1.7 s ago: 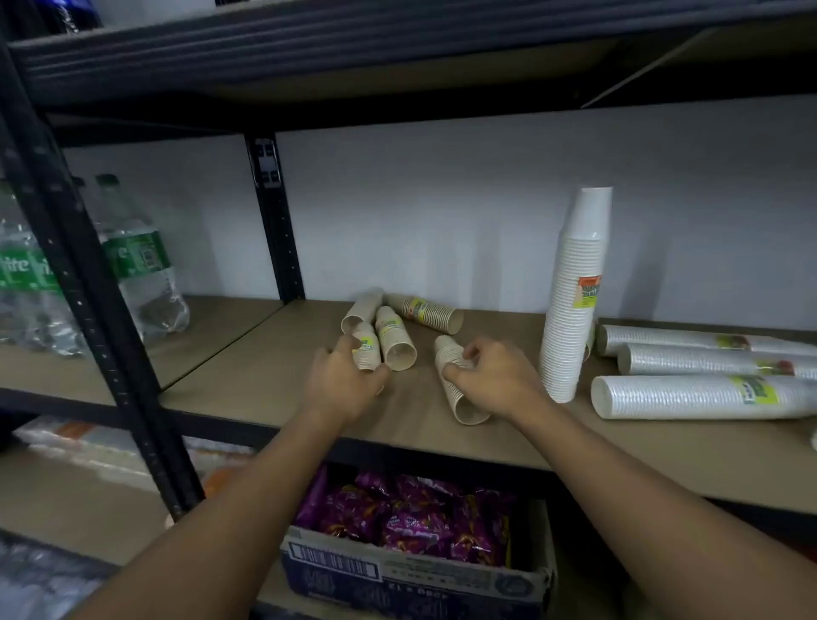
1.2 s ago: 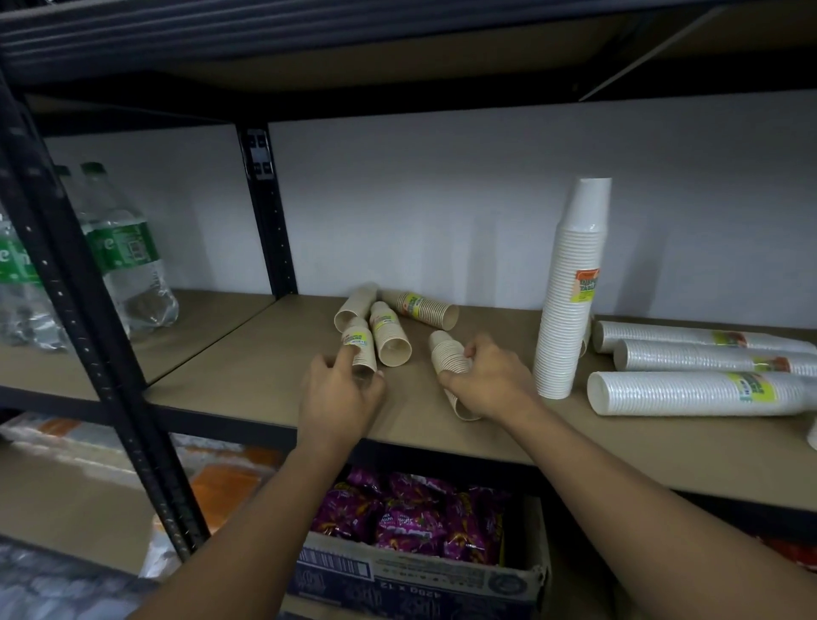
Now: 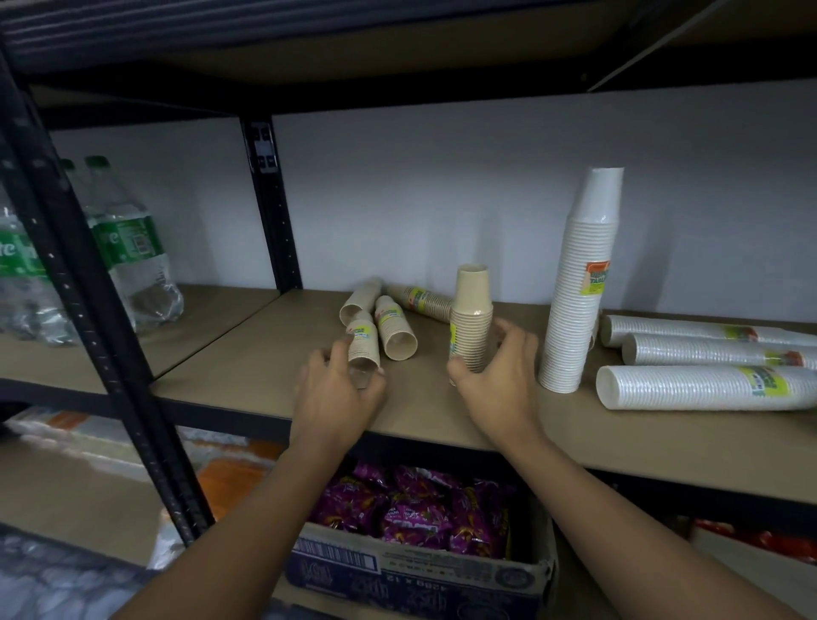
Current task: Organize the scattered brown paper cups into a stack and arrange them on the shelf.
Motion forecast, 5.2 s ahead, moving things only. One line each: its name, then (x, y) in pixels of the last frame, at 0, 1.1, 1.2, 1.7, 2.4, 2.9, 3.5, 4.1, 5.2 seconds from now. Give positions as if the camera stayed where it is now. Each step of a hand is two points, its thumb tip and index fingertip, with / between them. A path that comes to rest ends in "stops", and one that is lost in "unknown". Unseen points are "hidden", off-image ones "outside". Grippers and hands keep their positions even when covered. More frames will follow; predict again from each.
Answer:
stack of brown paper cups: (363, 345) (353, 341) (348, 342) (311, 315) (281, 321) stops
stack of brown paper cups: (360, 300) (360, 300) (360, 300) (360, 300) (360, 300) (354, 312) (352, 304) (338, 339) (324, 336)
left hand: (379, 369)/(349, 340) (292, 363)/(286, 366) (292, 362)/(285, 365) (261, 355)/(257, 359) (253, 361)/(247, 364) (257, 345)/(252, 346) (260, 345)/(256, 349) (253, 363)/(251, 361) (257, 368)/(255, 371)
right hand: (453, 361)/(495, 322) (334, 354)/(366, 329) (333, 357)/(365, 331) (294, 333)/(326, 301) (290, 346)/(315, 315) (332, 277)/(357, 275) (340, 308)/(350, 296) (325, 345)/(349, 322) (348, 351)/(362, 320)

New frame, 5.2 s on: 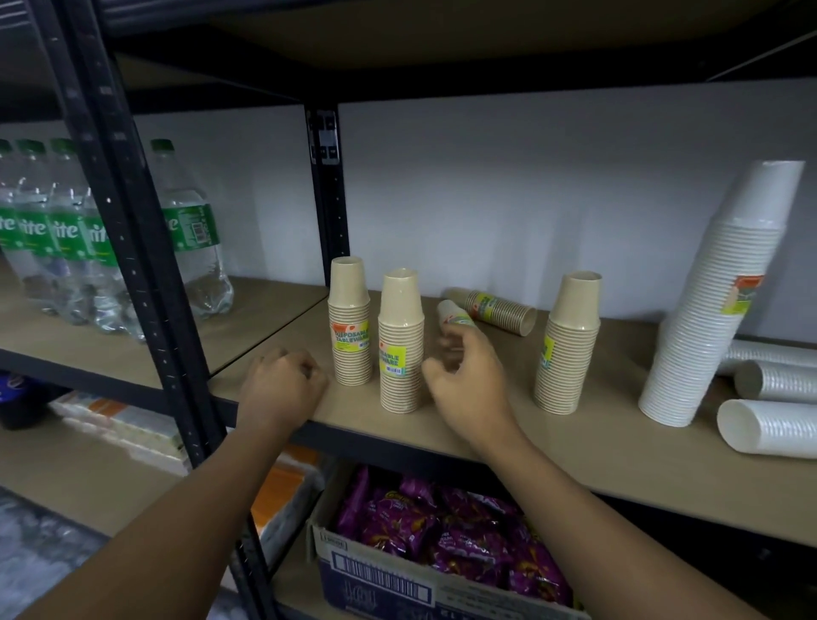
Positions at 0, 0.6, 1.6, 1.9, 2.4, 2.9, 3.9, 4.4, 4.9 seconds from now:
stack of brown paper cups: (568, 344) (568, 344) (568, 344) (568, 344) (568, 344) (564, 343) (467, 333) stops
stack of brown paper cups: (457, 321) (460, 326) (430, 299) (430, 299) (430, 309) stops
left hand: (318, 372)/(315, 375) (317, 355)/(314, 363) stops
right hand: (427, 361)/(440, 326) (441, 313)/(474, 311) (405, 341)/(440, 316) (412, 344)/(445, 316) (527, 352)/(550, 341) (543, 373)/(589, 334) (452, 354)/(489, 320) (491, 305)/(505, 288) (496, 318)/(506, 302)

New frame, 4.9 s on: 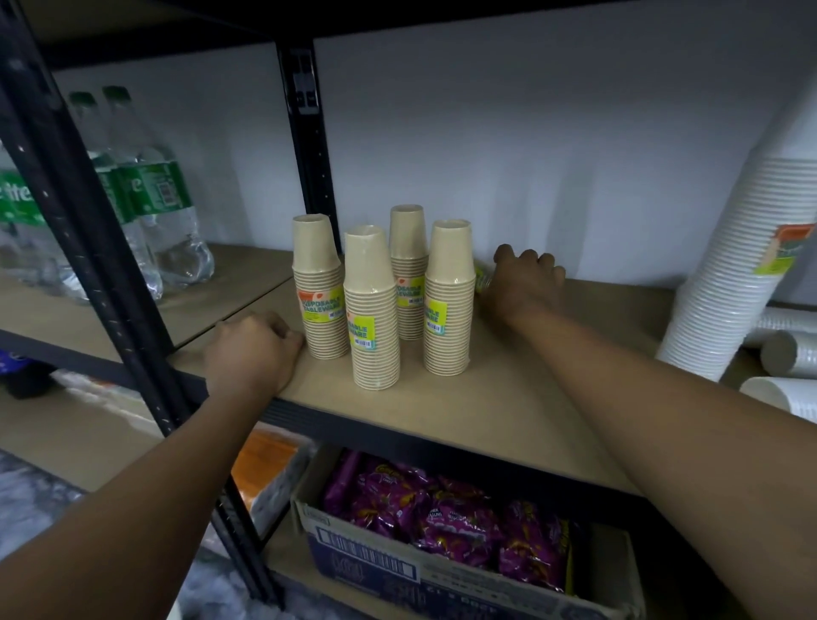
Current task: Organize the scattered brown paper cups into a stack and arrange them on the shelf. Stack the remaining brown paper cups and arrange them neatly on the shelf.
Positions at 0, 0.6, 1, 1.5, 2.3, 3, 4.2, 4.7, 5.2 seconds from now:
stack of brown paper cups: (485, 277) (502, 257) (515, 290) stops
stack of brown paper cups: hidden hidden hidden hidden outside (747, 322) outside outside (670, 309)
left hand: (295, 326)/(290, 336) (293, 331)/(289, 339) (292, 332)/(288, 340) (296, 343)/(291, 353) (680, 430)/(652, 421) (659, 394)/(630, 394) (661, 393)/(622, 399) (604, 429)/(587, 418) (507, 426)/(492, 413)
right hand: (490, 284)/(502, 267) (496, 293)/(526, 263) (501, 337)/(529, 308) (501, 339)/(535, 307) (815, 449)/(813, 423) (758, 275)/(775, 285) outside outside (618, 409)/(673, 321)

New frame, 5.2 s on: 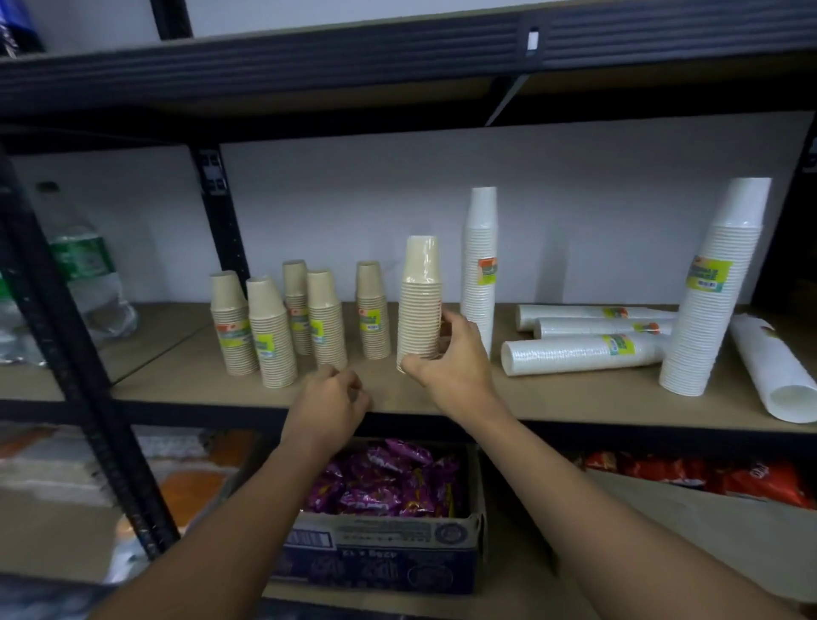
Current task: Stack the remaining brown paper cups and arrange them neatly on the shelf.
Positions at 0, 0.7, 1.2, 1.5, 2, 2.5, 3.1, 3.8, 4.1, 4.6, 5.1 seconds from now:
stack of brown paper cups: (419, 306) (395, 326) (394, 328) (394, 327) (394, 328) (423, 318) stops
left hand: (362, 391)/(356, 387) (345, 385)/(342, 387) (346, 384)/(344, 387) (346, 383)/(344, 387) (346, 383)/(344, 383) (352, 380)/(349, 379) (393, 377)/(389, 376) (293, 378)/(288, 384) (221, 385)/(216, 385) stops
right hand: (398, 359)/(428, 312) (380, 374)/(412, 330) (378, 362)/(409, 329) (383, 363)/(406, 330) (380, 367)/(403, 342) (408, 351)/(433, 336) (444, 354)/(454, 340) (342, 349)/(349, 336) (266, 362)/(298, 330) (255, 362)/(286, 337) (257, 357)/(281, 341)

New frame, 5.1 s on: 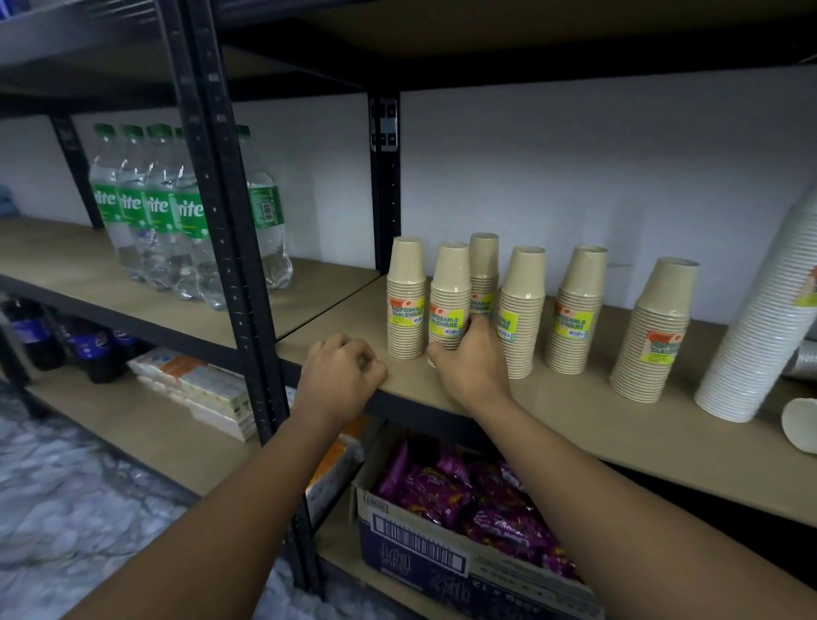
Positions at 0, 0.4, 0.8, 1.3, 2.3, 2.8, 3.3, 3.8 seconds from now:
stack of brown paper cups: (520, 314) (520, 314) (520, 314) (520, 314) (520, 314) (520, 314) (520, 312) (540, 322)
stack of brown paper cups: (448, 307) (447, 303) (447, 303) (448, 305) (428, 296) stops
left hand: (378, 363)/(373, 363) (378, 361)/(372, 359) (376, 360)/(361, 361) (392, 349)/(361, 337) (383, 343)/(353, 328) (380, 347)/(353, 341) stops
right hand: (430, 343)/(456, 329) (410, 351)/(448, 326) (405, 324)/(443, 315) (431, 342)/(465, 324) (415, 337)/(444, 322) (440, 341)/(475, 321) (501, 338)/(556, 320) (523, 354)/(556, 335)

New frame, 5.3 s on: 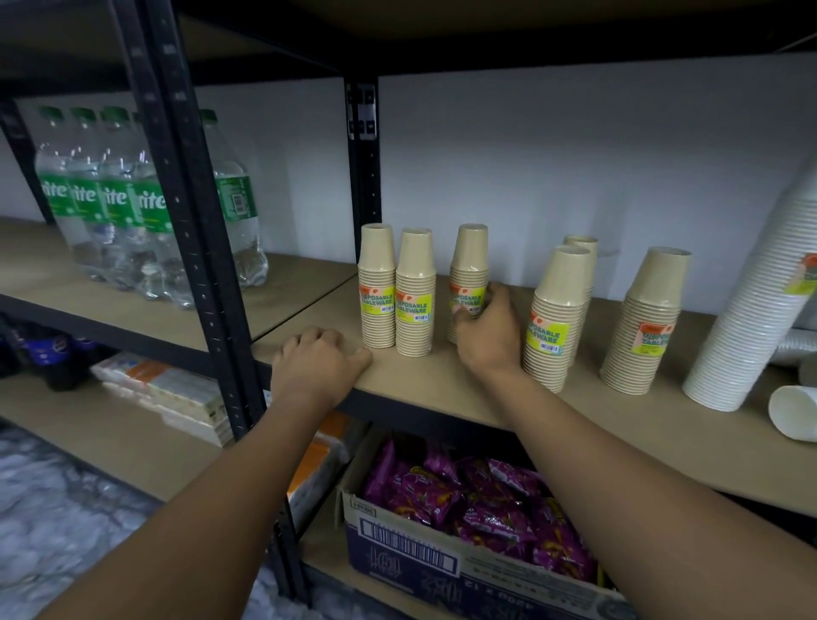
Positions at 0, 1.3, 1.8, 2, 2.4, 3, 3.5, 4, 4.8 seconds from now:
stack of brown paper cups: (557, 321) (557, 321) (557, 321) (557, 321) (557, 321) (536, 326) (399, 311) (374, 311) (360, 303)
stack of brown paper cups: (467, 285) (455, 297) stops
left hand: (362, 347)/(338, 338) (352, 339)/(345, 347) (352, 340)/(346, 349) (355, 343)/(346, 351) (375, 351)/(362, 360) (376, 356)/(364, 364) (332, 344)/(317, 352) (326, 347)/(317, 350) (324, 345)/(317, 353)
right hand: (455, 307)/(480, 290) (447, 332)/(473, 301) (444, 338)/(478, 303) (451, 352)/(473, 327) (544, 356)/(601, 331) (518, 361)/(551, 333) (387, 352)/(410, 320) (360, 358)/(387, 331) (348, 341)/(374, 322)

